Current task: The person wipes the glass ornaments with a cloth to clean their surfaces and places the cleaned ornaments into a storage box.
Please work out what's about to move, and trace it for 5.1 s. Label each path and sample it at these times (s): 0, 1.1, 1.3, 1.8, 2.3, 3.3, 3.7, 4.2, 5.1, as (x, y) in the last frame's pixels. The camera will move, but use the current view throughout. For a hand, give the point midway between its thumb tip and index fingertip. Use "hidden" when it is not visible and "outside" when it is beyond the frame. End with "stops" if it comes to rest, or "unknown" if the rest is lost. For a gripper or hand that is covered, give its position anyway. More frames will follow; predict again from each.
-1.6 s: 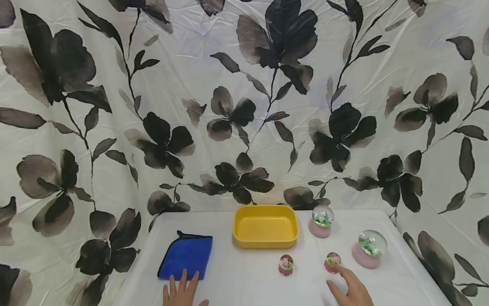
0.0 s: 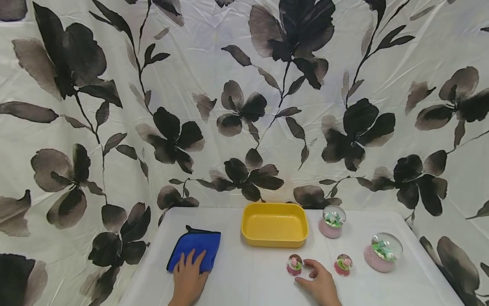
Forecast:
blue cloth with black trim: (196, 249) (195, 249) (198, 248) (205, 247) (207, 248) (220, 252) (230, 255) (242, 256) (259, 258)
small glass globe with bright pink base: (295, 264) (294, 266) (295, 266) (296, 264) (298, 264) (293, 261) (285, 260) (278, 255) (273, 259)
left hand: (200, 259) (202, 247) (204, 244) (208, 242) (211, 246) (204, 242) (210, 243) (223, 244) (249, 245)
right hand: (291, 267) (285, 265) (286, 264) (287, 262) (287, 265) (285, 259) (281, 257) (275, 253) (270, 256)

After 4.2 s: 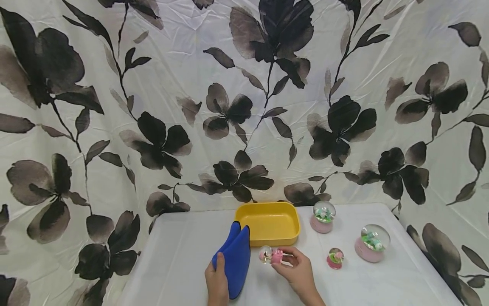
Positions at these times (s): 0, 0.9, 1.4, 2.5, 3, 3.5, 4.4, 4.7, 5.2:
blue cloth with black trim: (235, 258) (251, 260) (257, 263) (256, 270) (259, 274) (261, 276) stops
small glass globe with bright pink base: (270, 255) (266, 259) (269, 261) (268, 265) (271, 268) stops
left hand: (215, 248) (241, 246) (249, 249) (252, 255) (258, 262) (258, 260) (260, 266) stops
right hand: (268, 253) (262, 256) (263, 258) (264, 262) (267, 265) (267, 267) (270, 270) (270, 268) (269, 265)

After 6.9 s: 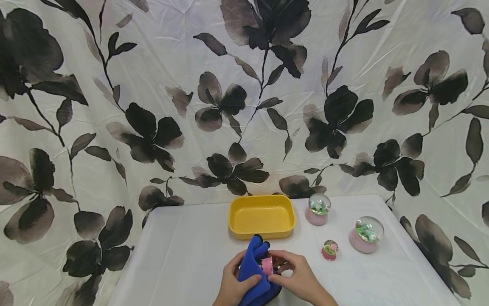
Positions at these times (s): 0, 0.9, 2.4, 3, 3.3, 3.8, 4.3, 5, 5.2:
small glass globe with bright pink base: (265, 266) (264, 266) (262, 268) (267, 274) (266, 276) (262, 274) (262, 270) (264, 277) (264, 277)
left hand: (250, 257) (248, 259) (248, 260) (254, 269) (252, 270) (247, 264) (247, 263) (251, 274) (250, 274)
right hand: (261, 260) (259, 261) (257, 266) (264, 269) (263, 270) (257, 271) (258, 267) (260, 271) (260, 273)

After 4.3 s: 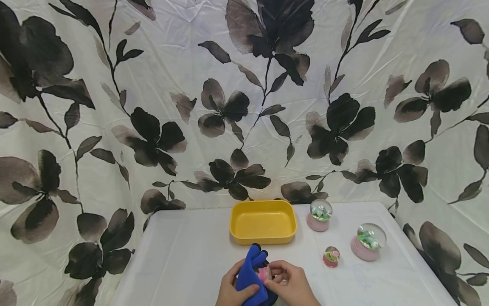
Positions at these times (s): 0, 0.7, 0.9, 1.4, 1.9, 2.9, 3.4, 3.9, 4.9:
small glass globe with bright pink base: (263, 275) (265, 281) (265, 282) (262, 278) (259, 270) (268, 269) (277, 274) (275, 266) (262, 268)
left hand: (248, 267) (252, 278) (251, 278) (247, 270) (244, 264) (242, 263) (241, 264) (240, 261) (247, 260)

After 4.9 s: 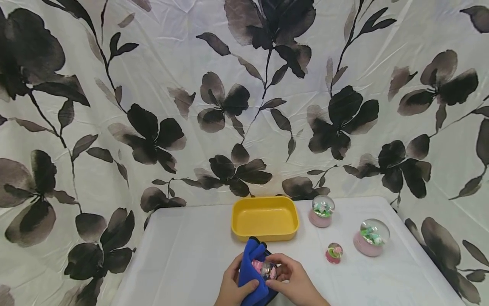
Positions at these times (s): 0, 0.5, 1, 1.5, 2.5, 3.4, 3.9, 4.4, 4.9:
blue cloth with black trim: (253, 272) (253, 276) (256, 283) stops
left hand: (249, 260) (248, 261) (252, 268) (252, 266) (256, 267) (255, 267) (255, 267) (253, 267) (251, 270)

